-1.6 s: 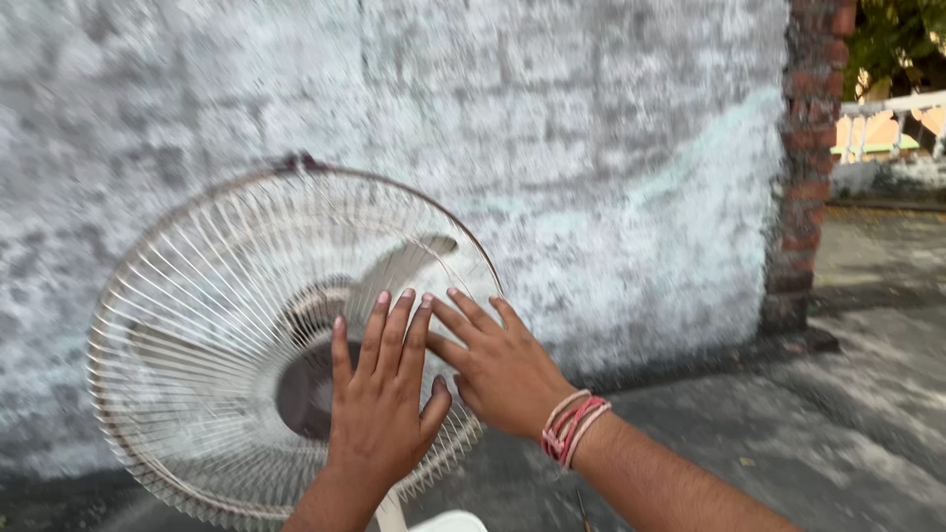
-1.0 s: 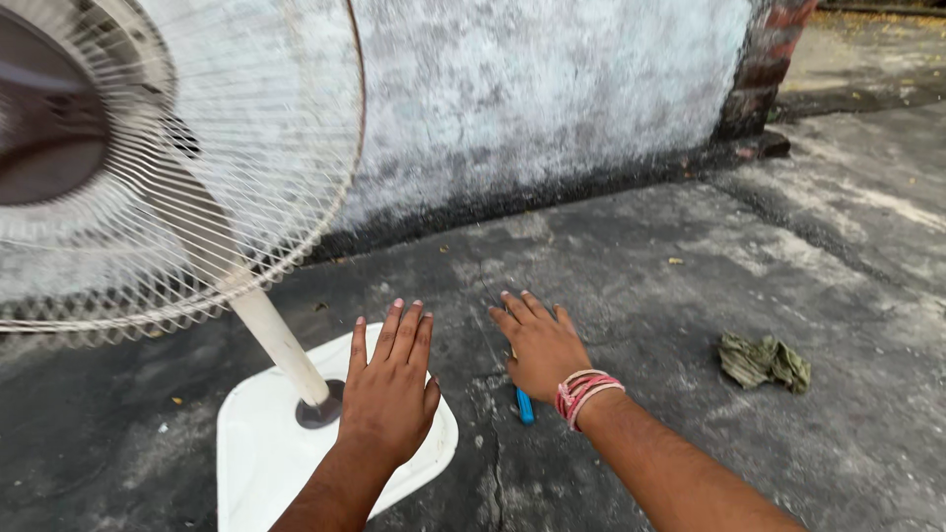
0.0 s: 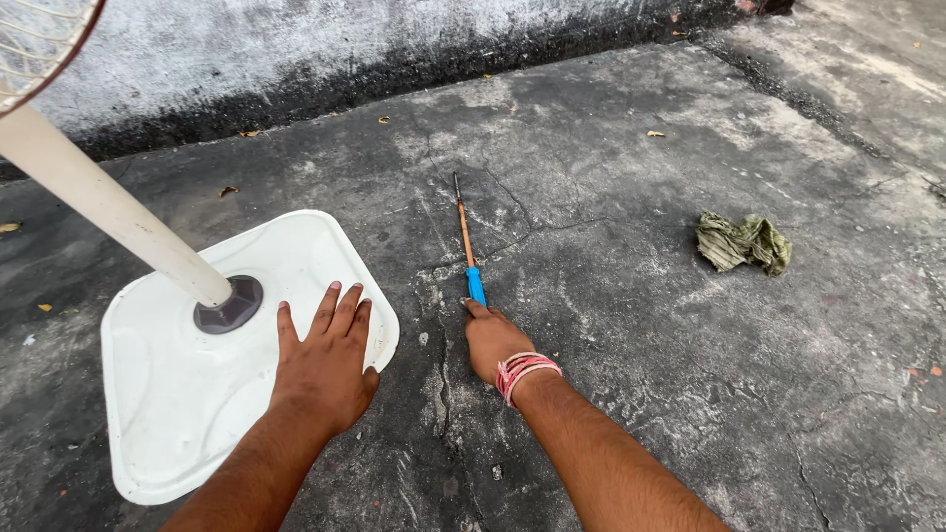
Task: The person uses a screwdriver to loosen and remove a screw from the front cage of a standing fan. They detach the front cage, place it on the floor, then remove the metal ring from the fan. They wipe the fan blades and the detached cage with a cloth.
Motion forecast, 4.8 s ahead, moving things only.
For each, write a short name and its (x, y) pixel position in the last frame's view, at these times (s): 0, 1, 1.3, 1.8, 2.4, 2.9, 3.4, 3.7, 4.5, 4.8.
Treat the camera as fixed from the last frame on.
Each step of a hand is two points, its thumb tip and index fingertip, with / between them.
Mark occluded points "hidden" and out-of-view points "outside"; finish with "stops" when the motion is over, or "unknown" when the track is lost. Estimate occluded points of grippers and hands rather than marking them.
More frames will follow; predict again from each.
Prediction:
long screwdriver with blue handle: (467, 245) (475, 195) (489, 71) outside hidden hidden outside outside outside outside
left hand: (366, 375)/(362, 304) (387, 307)/(380, 248) (433, 113)/(404, 84) outside unknown
right hand: (485, 338)/(471, 320) (490, 230)/(478, 254) (491, 128)/(491, 116) outside unknown

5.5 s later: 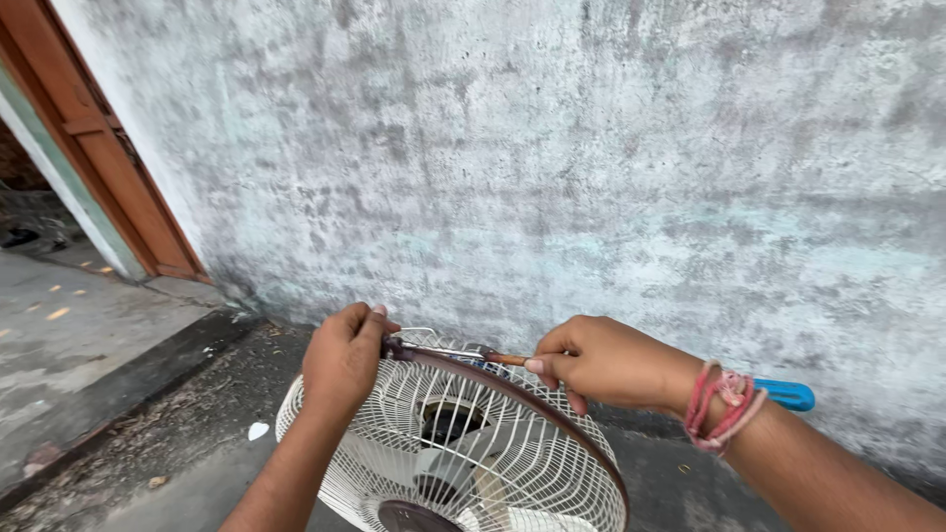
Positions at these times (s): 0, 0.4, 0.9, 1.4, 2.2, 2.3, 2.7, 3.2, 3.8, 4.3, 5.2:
long screwdriver with blue handle: (569, 368) (586, 353) (586, 348) (595, 368) (589, 356) (589, 356) (591, 347) (587, 343) (591, 337) (598, 360) (600, 350)
left hand: (379, 310)/(389, 331) (348, 290)/(393, 334) (332, 294)/(397, 338) (350, 306)/(399, 333) (348, 304)/(398, 333) (351, 305)/(400, 334) (359, 306)/(403, 338) (362, 307)/(405, 337) (366, 310)/(412, 338) (371, 316)/(413, 344) (375, 317)/(417, 346)
right hand: (532, 365)/(544, 391) (539, 359)/(537, 364) (539, 344)/(550, 357) (531, 364)/(566, 400) (528, 350)/(553, 388) (521, 347)/(552, 385) (531, 360)/(545, 363) (529, 342)/(559, 380) (519, 347)/(535, 338) (535, 355)/(564, 381) (537, 348)/(551, 365)

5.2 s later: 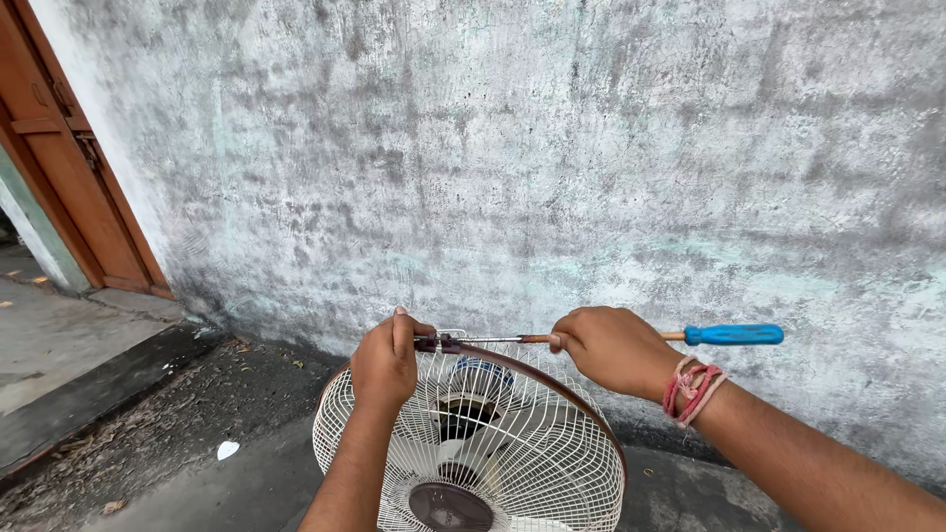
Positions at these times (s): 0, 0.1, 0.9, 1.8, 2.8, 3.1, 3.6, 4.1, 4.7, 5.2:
right hand: (553, 336)/(561, 355) (549, 346)/(565, 362) (550, 339)/(567, 362) (551, 351)/(576, 375) (550, 330)/(568, 358) (547, 339)/(564, 345) (545, 360)/(571, 360) (544, 345)/(565, 367) (541, 362)/(565, 363) (549, 359)/(557, 363)

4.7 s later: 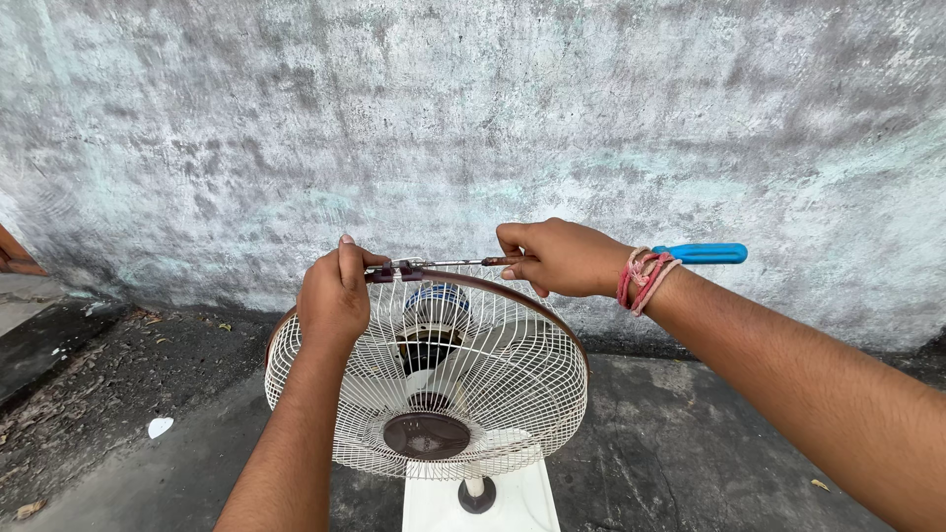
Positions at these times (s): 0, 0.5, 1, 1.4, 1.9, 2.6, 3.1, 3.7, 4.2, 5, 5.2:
long screwdriver with blue handle: (573, 259) (578, 254) (573, 253) (576, 256) (573, 255) (575, 234) (573, 246) (571, 233) (576, 231) (578, 234) (574, 241)
right hand: (501, 274)/(526, 272) (509, 270)/(517, 275) (507, 254)/(509, 272) (504, 271)/(515, 275) (500, 271)/(509, 266) (493, 264)/(506, 259) (503, 254)/(513, 273) (504, 249)/(505, 251) (508, 256)/(509, 246) (491, 259)/(506, 255) (491, 251)/(504, 266)

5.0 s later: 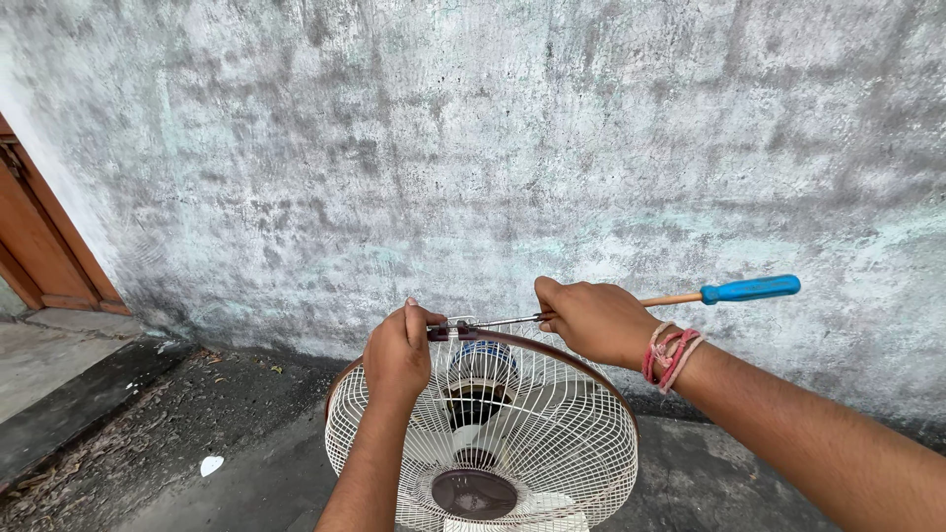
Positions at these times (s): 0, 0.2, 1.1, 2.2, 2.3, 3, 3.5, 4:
long screwdriver with blue handle: (627, 304) (623, 311) (628, 308) (628, 301) (626, 301) (631, 318) (619, 322) (612, 323)
left hand: (408, 299)/(440, 329) (408, 299)/(442, 326) (408, 298)/(440, 329) (413, 300)/(443, 329) (414, 299)/(445, 328) (528, 323)/(533, 330) (521, 324)/(523, 326) (446, 375)/(418, 306)
right hand: (542, 324)/(556, 320) (542, 316)/(553, 330) (538, 325)/(550, 325) (532, 324)/(553, 320) (535, 328)/(552, 321) (549, 338)/(555, 326) (568, 325)/(585, 349) (559, 328)/(565, 338)

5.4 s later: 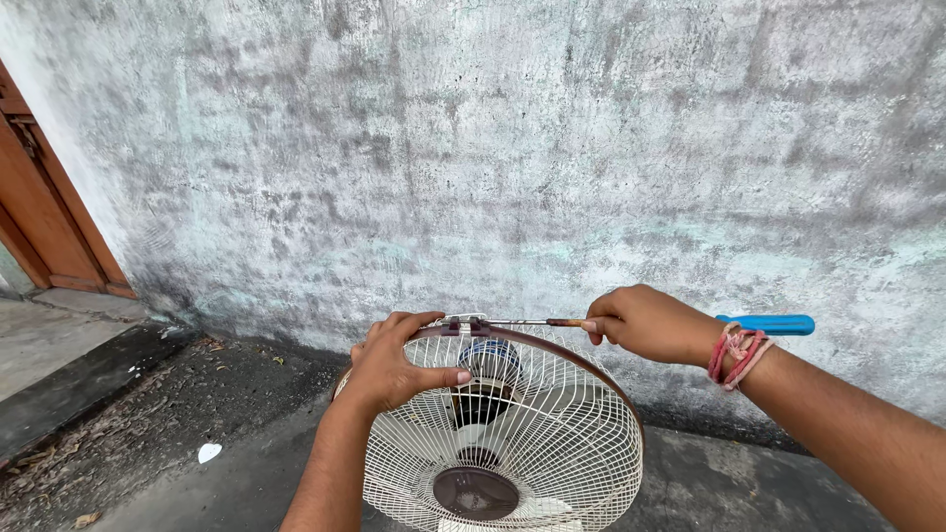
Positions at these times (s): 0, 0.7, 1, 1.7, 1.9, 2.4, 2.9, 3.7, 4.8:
long screwdriver with blue handle: (636, 324) (643, 317) (637, 312) (630, 327) (629, 327) (635, 311) (647, 303) (648, 310) (636, 323)
right hand: (592, 323)/(595, 346) (590, 313)/(588, 331) (584, 321)/(599, 326) (587, 335)/(601, 341) (588, 338)/(605, 347) (597, 314)/(595, 323) (599, 318)/(618, 312) (582, 337)/(605, 323) (576, 330)/(589, 334)

